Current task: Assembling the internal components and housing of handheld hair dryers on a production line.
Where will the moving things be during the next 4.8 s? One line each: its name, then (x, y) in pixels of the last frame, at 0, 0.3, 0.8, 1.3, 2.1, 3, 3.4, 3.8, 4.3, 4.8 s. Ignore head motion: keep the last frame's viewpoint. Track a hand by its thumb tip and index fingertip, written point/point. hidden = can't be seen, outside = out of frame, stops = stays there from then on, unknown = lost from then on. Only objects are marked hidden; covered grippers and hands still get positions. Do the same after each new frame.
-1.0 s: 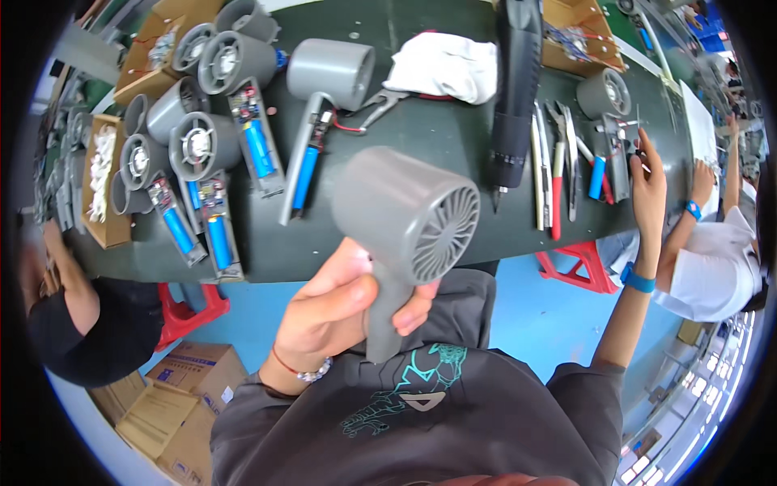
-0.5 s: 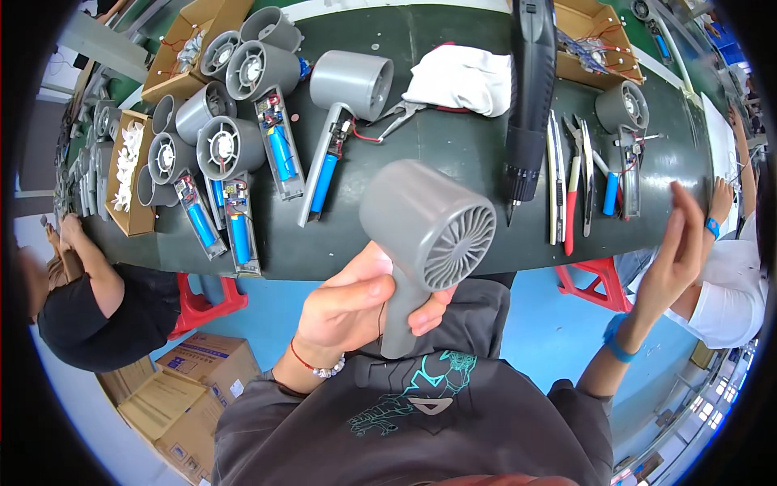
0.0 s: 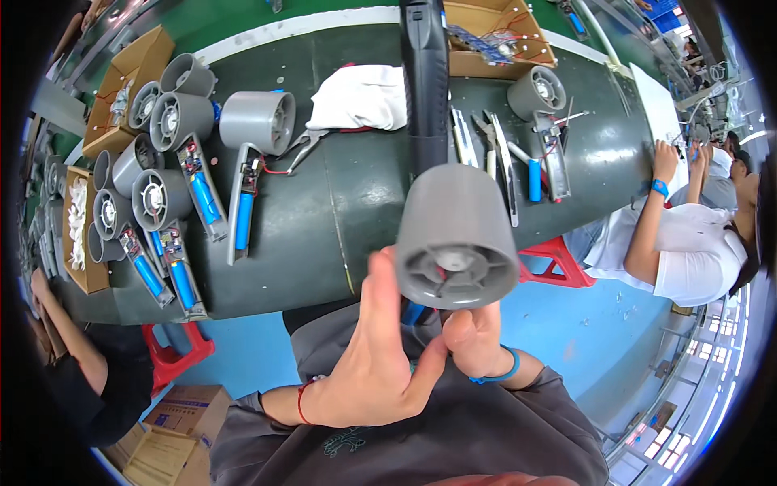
gray dryer housing with handle and blue battery: (447, 273) (469, 258) (418, 257) (387, 261) (358, 258) (351, 240) (359, 237) (367, 239) (327, 246) (337, 231)
gray cylindrical motor insert with red wire: (455, 265) (502, 242) (437, 219) (386, 210) (384, 238) (378, 223) (389, 213) (397, 214) (385, 233) (401, 216)
left hand: (437, 342)/(389, 254) (416, 326)/(422, 263) (371, 293)/(351, 231) (391, 305)/(342, 228) (378, 281)/(347, 213) (373, 259)/(346, 196) (367, 259)/(346, 202) (376, 262)/(356, 213) (377, 247)/(333, 212) (386, 245)/(340, 224)
right hand: (459, 323)/(436, 228) (505, 278)/(440, 245) (472, 252)/(394, 238) (414, 260)/(381, 214) (405, 259)/(367, 202) (426, 242)/(353, 200) (404, 243)/(367, 215) (428, 249)/(380, 226) (395, 260)/(345, 224) (425, 226)/(365, 210)

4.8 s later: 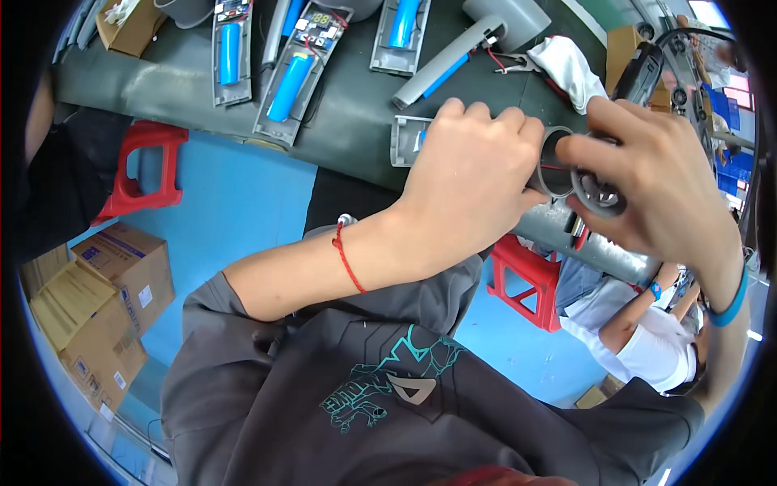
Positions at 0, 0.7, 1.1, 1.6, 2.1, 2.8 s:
gray dryer housing with handle and blue battery: (498, 153) (501, 158) (517, 164) (522, 174) (543, 169) (555, 155)
gray cylindrical motor insert with red wire: (600, 185) (671, 188) (624, 202) (638, 181) outside outside
left hand: (527, 194)/(517, 150) (518, 203)/(525, 132) (498, 188)/(505, 142) (504, 182)/(510, 146) (516, 187)/(524, 150) (528, 183)/(560, 115)
right hand: (598, 203)/(590, 162) (666, 197)/(673, 161) (608, 214)/(623, 181) (627, 203)/(646, 149) outside outside

